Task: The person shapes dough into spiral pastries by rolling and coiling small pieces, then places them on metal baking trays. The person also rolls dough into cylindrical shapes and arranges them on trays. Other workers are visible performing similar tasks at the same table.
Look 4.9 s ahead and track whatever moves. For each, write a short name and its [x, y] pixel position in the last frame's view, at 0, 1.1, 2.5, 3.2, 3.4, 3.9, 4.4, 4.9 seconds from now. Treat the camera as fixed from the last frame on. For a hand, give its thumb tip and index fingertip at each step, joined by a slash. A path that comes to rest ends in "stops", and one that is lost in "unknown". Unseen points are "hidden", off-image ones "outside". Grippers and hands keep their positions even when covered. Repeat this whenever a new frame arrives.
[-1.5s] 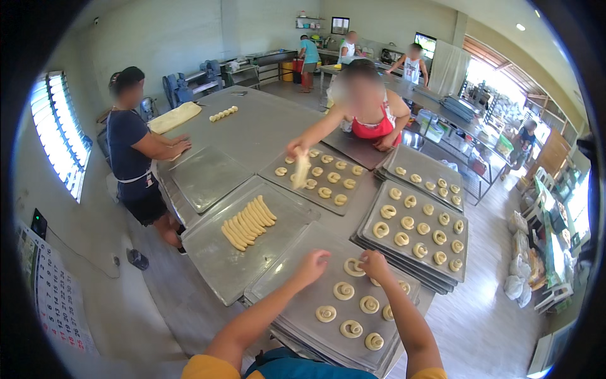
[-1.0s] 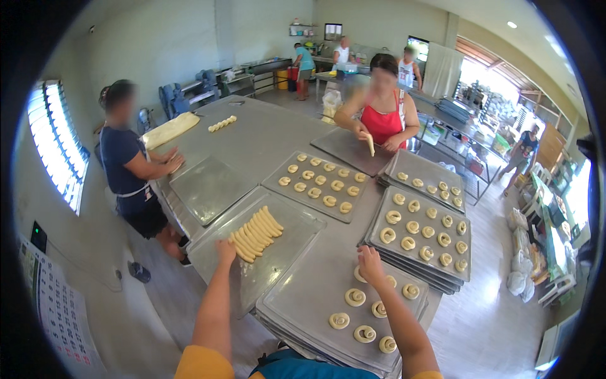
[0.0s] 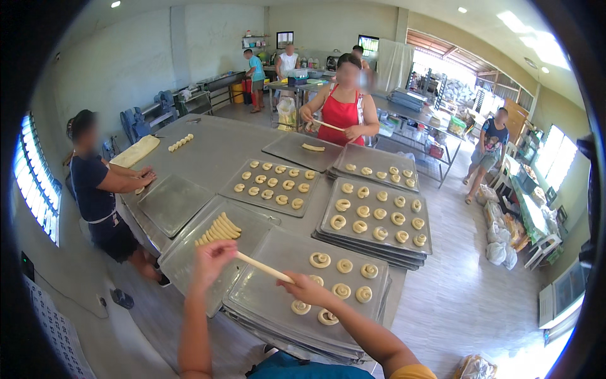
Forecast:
dough strip (spiral pastry): [263, 267] [272, 303] [268, 297] [277, 293] stops
dough strip (spiral pastry): [207, 251] [207, 251] [207, 251] [207, 251] [207, 251] [207, 251] [208, 256] [248, 263]
left hand: [233, 253]/[234, 246] [213, 249]/[216, 248] [272, 289]/[280, 286] [269, 290]/[272, 284] [260, 289]/[265, 282] [208, 268]/[210, 264] [198, 246]/[196, 244] [230, 255]/[232, 251]
right hand: [279, 286]/[277, 281] [345, 344]/[322, 342] [279, 294]/[265, 283] [285, 290]/[287, 283] [292, 289]/[291, 283] [306, 306]/[304, 305] [290, 300]/[291, 299] [252, 289]/[251, 278]

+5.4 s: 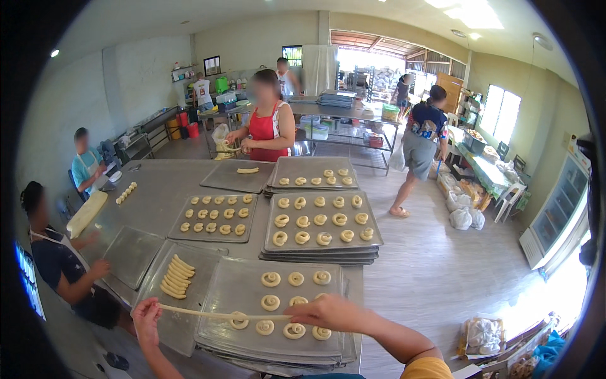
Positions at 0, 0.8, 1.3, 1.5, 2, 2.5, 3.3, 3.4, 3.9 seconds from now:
dough strip (spiral pastry): [223, 316] [222, 326] [245, 263] [236, 310] [226, 325] [236, 324] [243, 300] stops
left hand: [155, 304]/[154, 298] [163, 303]/[165, 298] [235, 338]/[237, 331] [237, 324]/[241, 318] [241, 322]/[244, 318] [236, 311]/[247, 304] [240, 297]/[239, 294] [240, 299]/[238, 295] [175, 294]/[174, 292]
right hand: [296, 319]/[290, 312] [308, 343]/[285, 335] [279, 189]/[276, 182] [262, 268]/[257, 267] [230, 314]/[222, 308] [248, 311]/[237, 302] [249, 291]/[250, 289] [251, 293]/[252, 291] [234, 276]/[229, 271]

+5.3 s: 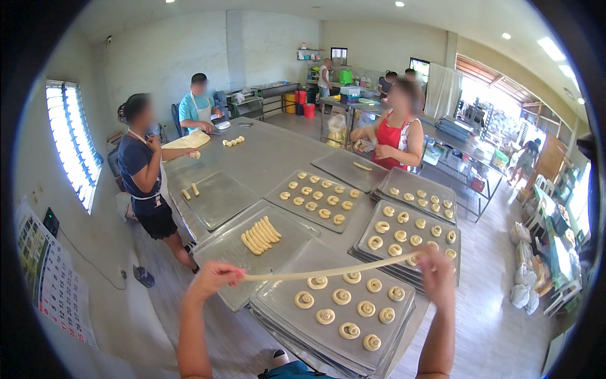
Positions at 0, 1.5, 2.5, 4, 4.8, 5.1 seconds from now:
dough strip (spiral pastry): [327, 272] [314, 279] [310, 274] [331, 263] stops
dough strip (spiral pastry): [250, 244] [250, 244] [250, 244] [254, 236] [324, 272] [328, 281]
left hand: [238, 275]/[243, 274] [308, 295]/[313, 288] [302, 266]/[311, 260] [268, 241]/[268, 236] [263, 312]/[270, 302] [262, 324]/[270, 326]
right hand: [417, 257]/[414, 254] [358, 255]/[354, 252] [318, 266]/[313, 254] [290, 259]/[292, 241] [381, 230]/[381, 221] [389, 224]/[390, 220]

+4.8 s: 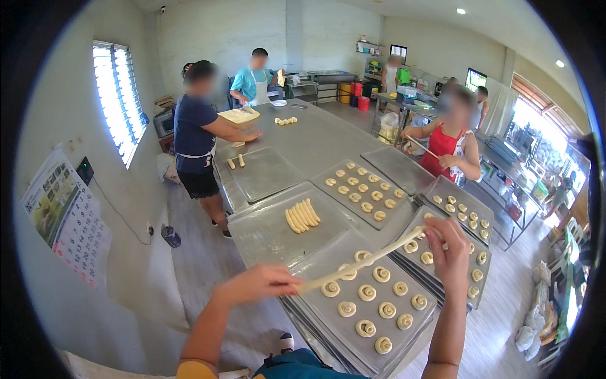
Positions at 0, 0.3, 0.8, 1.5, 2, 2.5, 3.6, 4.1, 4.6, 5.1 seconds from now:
dough strip (spiral pastry): [362, 262] [366, 274] [320, 292] [358, 267] [340, 291] [345, 256] [350, 243] stops
left hand: [291, 291]/[300, 282] [289, 302]/[295, 307] [264, 231]/[272, 229] [331, 304]/[338, 299] [338, 293]/[341, 290] [338, 249]/[348, 249] [355, 263]/[358, 251] [296, 214]/[295, 210] [292, 219]/[289, 216] [292, 219]/[287, 211]
right hand: [425, 233]/[427, 223] [432, 229]/[433, 225] [379, 351]/[374, 342] [392, 218]/[393, 215] [343, 289]/[339, 282] [352, 257]/[348, 239] [360, 262]/[364, 258] [371, 251]/[374, 248] [373, 253]/[373, 248] [334, 239]/[336, 234]

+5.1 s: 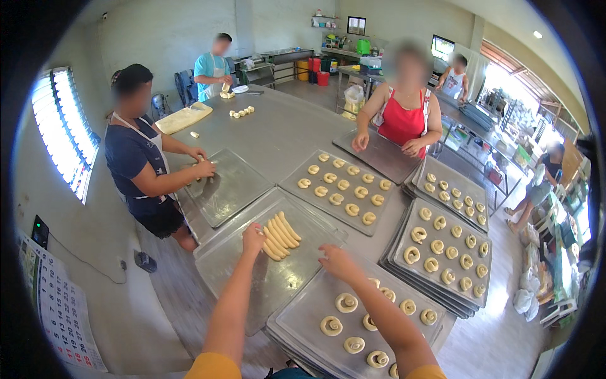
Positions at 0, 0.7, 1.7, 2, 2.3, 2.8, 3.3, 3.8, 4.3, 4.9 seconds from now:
dough strip (spiral pastry): [269, 250] [296, 366] [466, 367] outside outside outside outside [386, 375] [442, 354] outside
dough strip (spiral pastry): [275, 246] [278, 347] [345, 378] [372, 375] stops
left hand: [267, 237]/[259, 227] [287, 348]/[284, 327] outside/[344, 368] [371, 367]/[368, 352] outside/[395, 372] [307, 331]/[310, 322] [338, 378]/[340, 375] [300, 285]/[308, 279] [345, 337]/[345, 328] [348, 347]/[350, 340]
right hand: [322, 259]/[323, 252] [288, 359]/[274, 336] [457, 343]/[446, 340] [419, 365]/[408, 363] outside/[383, 378] outside/[396, 370] [492, 330]/[498, 324] outside [501, 301]/[504, 300] [357, 363]/[353, 358]

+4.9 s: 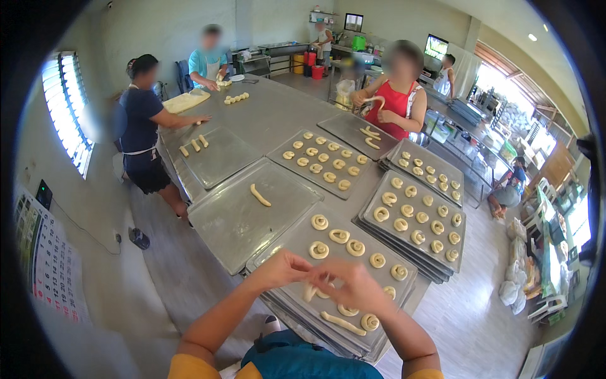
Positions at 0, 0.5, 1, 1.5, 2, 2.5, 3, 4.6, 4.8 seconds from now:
dough strip (spiral pastry): [312, 289] [299, 265] [301, 237] stops
dough strip (spiral pastry): [343, 323] [343, 323] [343, 323] [343, 323] [343, 323] [340, 310] [359, 294] [312, 288] [310, 291]
left hand: [314, 277]/[318, 273] [303, 258]/[311, 256] [296, 237]/[297, 230] [310, 252]/[310, 237] [324, 308]/[325, 301] [314, 299]/[320, 292] [269, 293]/[268, 295] [311, 289]/[316, 286] [312, 288]/[319, 286]
right hand: [320, 285]/[315, 277] [310, 265]/[304, 249] [307, 235]/[311, 232] [322, 250]/[325, 245] [353, 312]/[353, 307] [358, 333]/[361, 325] [441, 279]/[441, 276] [320, 279]/[314, 271] [320, 295]/[309, 279]

